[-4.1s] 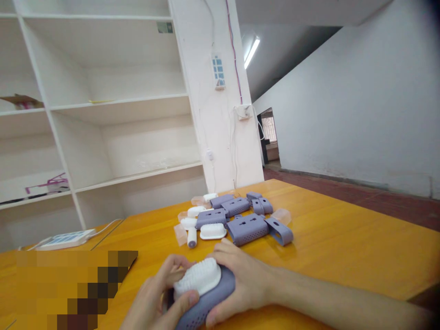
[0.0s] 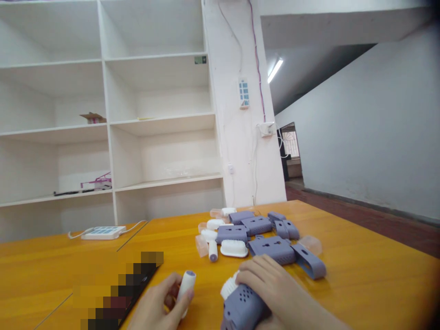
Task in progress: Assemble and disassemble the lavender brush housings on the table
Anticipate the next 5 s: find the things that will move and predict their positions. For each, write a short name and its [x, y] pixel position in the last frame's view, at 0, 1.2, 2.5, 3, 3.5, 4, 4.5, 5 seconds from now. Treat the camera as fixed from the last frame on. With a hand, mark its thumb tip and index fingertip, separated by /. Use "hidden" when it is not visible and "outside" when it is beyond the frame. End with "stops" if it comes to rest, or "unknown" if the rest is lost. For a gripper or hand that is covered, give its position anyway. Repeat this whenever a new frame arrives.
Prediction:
lavender brush housing body: [244, 307] [242, 299] [235, 316] [232, 319] [230, 321] [232, 318] [229, 311] [224, 314]
white oval brush head: [230, 287] [236, 280] [234, 306] [231, 308] [230, 304] [229, 307] [220, 301] [216, 304]
white roller with lavender end: [186, 291] [216, 261] hidden hidden hidden hidden hidden hidden
lavender housing end sleeve: hidden [268, 287] [274, 306] [272, 308] [272, 311] [267, 313] [268, 295] [272, 299]
left hand: [197, 285]/[191, 297] [227, 311]/[225, 261] outside/[215, 281] outside/[215, 284] outside/[214, 286] outside/[228, 272] outside/[229, 281] outside/[225, 281]
right hand: outside/[238, 288] [264, 301]/[258, 301] [264, 293]/[252, 296] [256, 299]/[246, 299] [254, 295]/[256, 314] [250, 297]/[256, 315] [257, 278]/[261, 300] [262, 282]/[267, 298]

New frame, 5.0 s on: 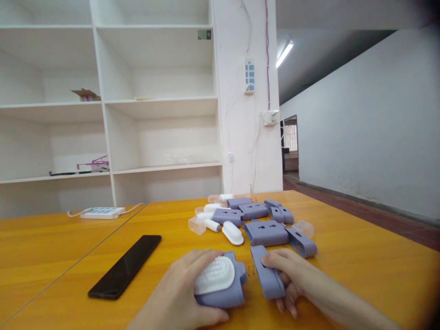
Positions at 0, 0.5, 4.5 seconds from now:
lavender brush housing body: [221, 283] [210, 284] [176, 287]
white oval brush head: [214, 275] [205, 274] [193, 280]
lavender housing end sleeve: [267, 272] [297, 243] [290, 256]
metal coil spring: [252, 270] [269, 256] [263, 258]
left hand: [222, 321]/[223, 256] [207, 322]/[214, 256] [177, 253]/[184, 247]
right hand: [258, 257]/[262, 271] [289, 228]/[296, 254] [188, 256]/[189, 261]

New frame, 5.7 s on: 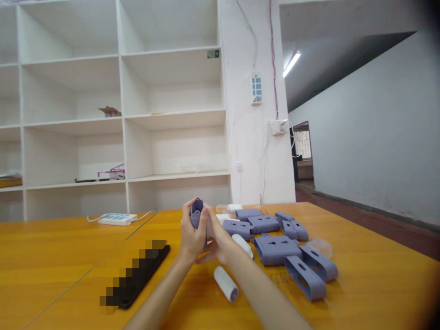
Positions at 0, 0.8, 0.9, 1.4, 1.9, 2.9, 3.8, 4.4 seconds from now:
lavender brush housing body: [197, 216] [196, 215] [195, 220] [194, 234] [197, 237] [198, 239] [199, 249] [200, 247]
white oval brush head: [208, 225] [206, 227] [206, 227] [205, 237] [207, 239] [214, 234] [234, 261] [234, 261]
flat lavender inner plate: hidden hidden hidden hidden hidden hidden [257, 285] [253, 275]
left hand: [206, 209]/[199, 200] [203, 205]/[198, 198] [199, 203]/[197, 199] [200, 208]/[201, 212] [207, 211]/[207, 217] [202, 210]/[203, 221] [197, 222]/[192, 216] [254, 280]/[252, 252]
right hand: [207, 205]/[193, 221] [207, 208]/[197, 215] [205, 211]/[198, 221] [202, 236]/[203, 231] [203, 244]/[209, 226] [210, 227]/[212, 224] [247, 241]/[245, 245] [260, 289]/[258, 279]

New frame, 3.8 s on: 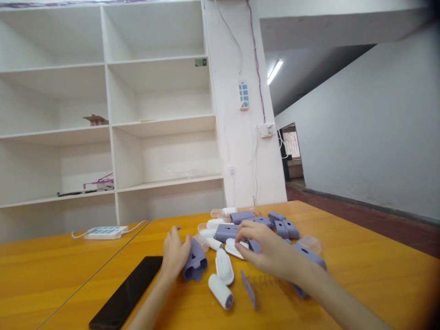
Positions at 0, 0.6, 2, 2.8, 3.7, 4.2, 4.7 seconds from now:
lavender housing end sleeve: [300, 290] [300, 290] [300, 290] [300, 290] [297, 268] [296, 257] [298, 264]
flat lavender inner plate: [249, 290] [247, 279] [254, 275] [254, 271] [247, 266] [252, 286] [252, 286]
metal coil spring: [265, 280] hidden [265, 267] [262, 273] [258, 265] [272, 276] [272, 276]
left hand: [190, 229]/[186, 224] [247, 285]/[245, 256] [257, 294]/[258, 256] [262, 286]/[258, 264] [252, 276]/[249, 261] [261, 303]/[259, 266] [287, 273]/[292, 272]
right hand: [239, 246]/[237, 250] [253, 294]/[252, 283] [257, 271]/[251, 271] [262, 291]/[266, 286] [255, 275]/[251, 261] [279, 256]/[271, 247] [302, 282]/[283, 245]

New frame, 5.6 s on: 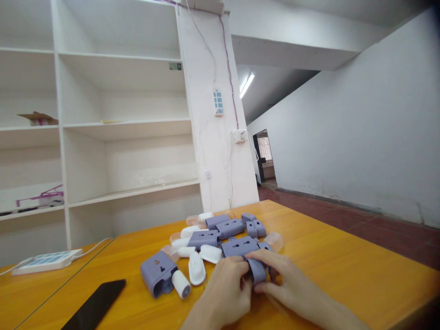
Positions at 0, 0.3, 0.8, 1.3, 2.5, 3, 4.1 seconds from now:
lavender housing end sleeve: [256, 270] [258, 267] [254, 276] stops
left hand: [247, 283]/[255, 289] [241, 274]/[246, 280] [242, 271]/[241, 266] [218, 241]/[214, 228] [222, 248]/[221, 247] [216, 239]/[217, 251] [229, 240]/[224, 252]
right hand: [259, 290]/[246, 260] [261, 283]/[250, 256] [265, 297]/[249, 266] [269, 249]/[268, 249] [262, 274]/[263, 284] [261, 274]/[267, 289] [262, 270]/[271, 279]

